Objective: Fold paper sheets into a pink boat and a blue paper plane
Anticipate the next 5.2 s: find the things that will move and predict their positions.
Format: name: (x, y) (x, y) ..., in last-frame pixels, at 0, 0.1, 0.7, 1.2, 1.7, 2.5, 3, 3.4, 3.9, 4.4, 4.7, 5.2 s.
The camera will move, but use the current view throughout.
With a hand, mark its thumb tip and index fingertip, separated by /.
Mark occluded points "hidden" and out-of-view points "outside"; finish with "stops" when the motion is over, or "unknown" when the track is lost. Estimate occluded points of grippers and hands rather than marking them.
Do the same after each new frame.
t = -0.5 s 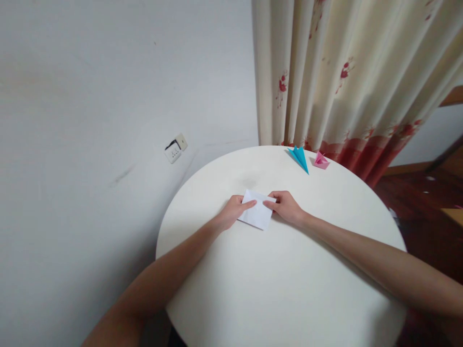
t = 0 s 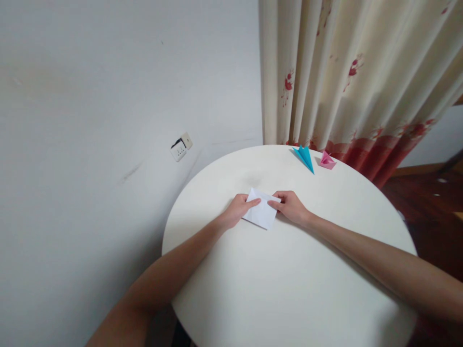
left hand: (263, 200)/(262, 203) (262, 200)/(262, 203) (262, 197)/(261, 202) (259, 191)/(258, 200) (257, 190)/(257, 199) (255, 187)/(258, 196) (259, 191)/(260, 198) (263, 198)/(261, 198) (257, 190)/(258, 196) (262, 197)/(262, 199) stops
right hand: (268, 203)/(271, 206) (268, 202)/(272, 207) (269, 199)/(268, 197) (273, 191)/(274, 192) (274, 193)/(272, 193) (270, 204)/(258, 195) (266, 201)/(268, 183) (266, 204)/(267, 196) (265, 208)/(267, 210) (265, 206)/(266, 206) (265, 207)/(263, 205) (268, 197)/(273, 208)

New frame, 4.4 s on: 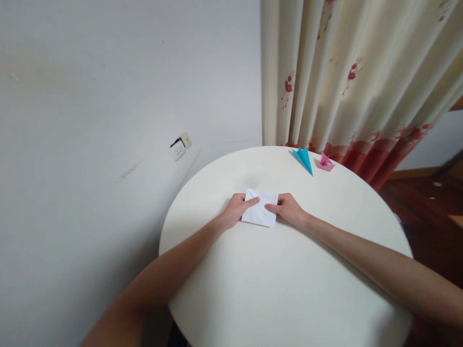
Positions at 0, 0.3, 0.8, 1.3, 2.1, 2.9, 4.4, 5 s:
left hand: (261, 198)/(261, 200) (260, 196)/(259, 199) (262, 199)/(261, 197) (261, 198)/(261, 197) (262, 199)/(261, 198) (259, 199)/(260, 200) (263, 198)/(260, 200) (258, 192)/(252, 188)
right hand: (264, 207)/(264, 207) (263, 208)/(262, 206) (267, 198)/(272, 209) (265, 201)/(266, 206) stops

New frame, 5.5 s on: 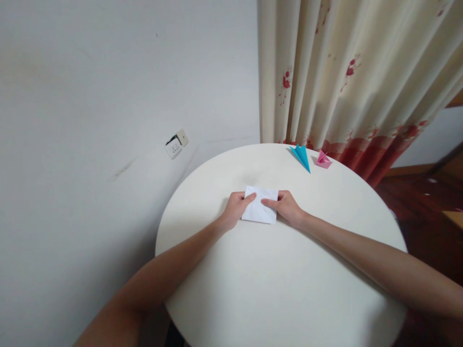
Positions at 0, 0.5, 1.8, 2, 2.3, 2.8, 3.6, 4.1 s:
white folded paper: (260, 204) (259, 207) (251, 197) (255, 201) (260, 204) (263, 201) (258, 212) (259, 216)
left hand: (258, 195)/(257, 201) (258, 194)/(257, 200) (252, 189)/(250, 189) (256, 192)/(255, 193) (256, 192)/(255, 197) (247, 184)/(251, 189) (256, 194)/(259, 195) (260, 195)/(264, 199)
right hand: (262, 202)/(261, 200) (261, 204)/(261, 203) (269, 188)/(270, 198) (265, 194)/(262, 194) (261, 202)/(260, 201) (264, 199)/(264, 198) (262, 201)/(263, 208) (261, 199)/(261, 210)

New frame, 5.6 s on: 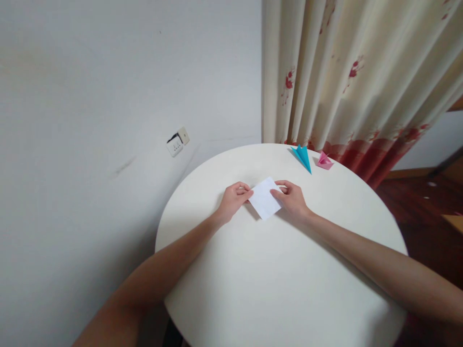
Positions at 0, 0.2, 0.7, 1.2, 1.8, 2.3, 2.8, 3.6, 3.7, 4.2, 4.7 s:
white folded paper: (265, 199) (262, 197) (264, 192) (264, 194) (264, 196) (262, 195) (259, 195) (262, 199) (261, 200) (259, 202) (260, 207)
left hand: (256, 192)/(249, 192) (253, 189)/(248, 186) (254, 197)/(258, 189) (255, 203)/(258, 194) (257, 209)/(259, 202) (257, 207)/(256, 205) (256, 195)/(249, 180) (258, 196)/(257, 192) (258, 195)/(258, 192) (258, 193)/(257, 197) (254, 188)/(255, 196)
right hand: (270, 192)/(272, 185) (269, 194)/(271, 182) (272, 190)/(271, 188) (271, 194)/(269, 190) (268, 196)/(266, 193) (265, 202)/(263, 192) (264, 201)/(264, 192) (268, 190)/(264, 189) (265, 196)/(263, 192) (261, 203)/(260, 204) (260, 212)/(263, 210)

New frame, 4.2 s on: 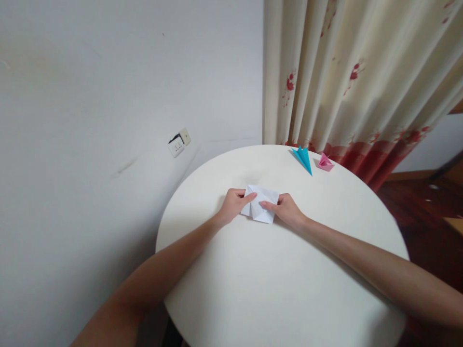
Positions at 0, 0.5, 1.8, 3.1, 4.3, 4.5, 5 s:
white folded paper: (260, 203) (260, 209) (263, 206) (262, 205) (265, 195) stops
left hand: (259, 195)/(257, 198) (254, 190)/(255, 198) (263, 205)/(262, 206) (263, 200)/(262, 202) (264, 207)/(259, 187) (265, 210)/(259, 182) (256, 200)/(257, 180)
right hand: (261, 205)/(260, 206) (260, 213)/(263, 212) (262, 209)/(261, 203) (261, 209)/(260, 204) (265, 198)/(264, 192) stops

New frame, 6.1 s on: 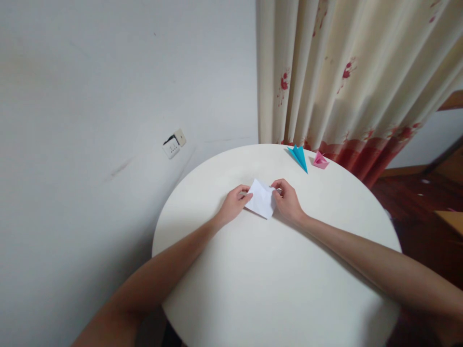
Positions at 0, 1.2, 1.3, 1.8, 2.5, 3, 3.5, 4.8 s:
white folded paper: (260, 199) (257, 200) (258, 201) (260, 207) (260, 208) (260, 210) (258, 215) (258, 205)
left hand: (254, 195)/(253, 193) (249, 197)/(247, 199) (249, 200)/(248, 201) (245, 211)/(244, 211) (245, 210)/(244, 211) (247, 209)/(245, 212) (256, 212)/(267, 206) (267, 240)/(269, 208)
right hand: (274, 192)/(272, 189) (270, 196)/(269, 199) (270, 197)/(270, 200) (270, 202)/(271, 204) (277, 211)/(275, 210) (273, 207)/(274, 209) (265, 213)/(264, 207) (267, 203)/(262, 192)

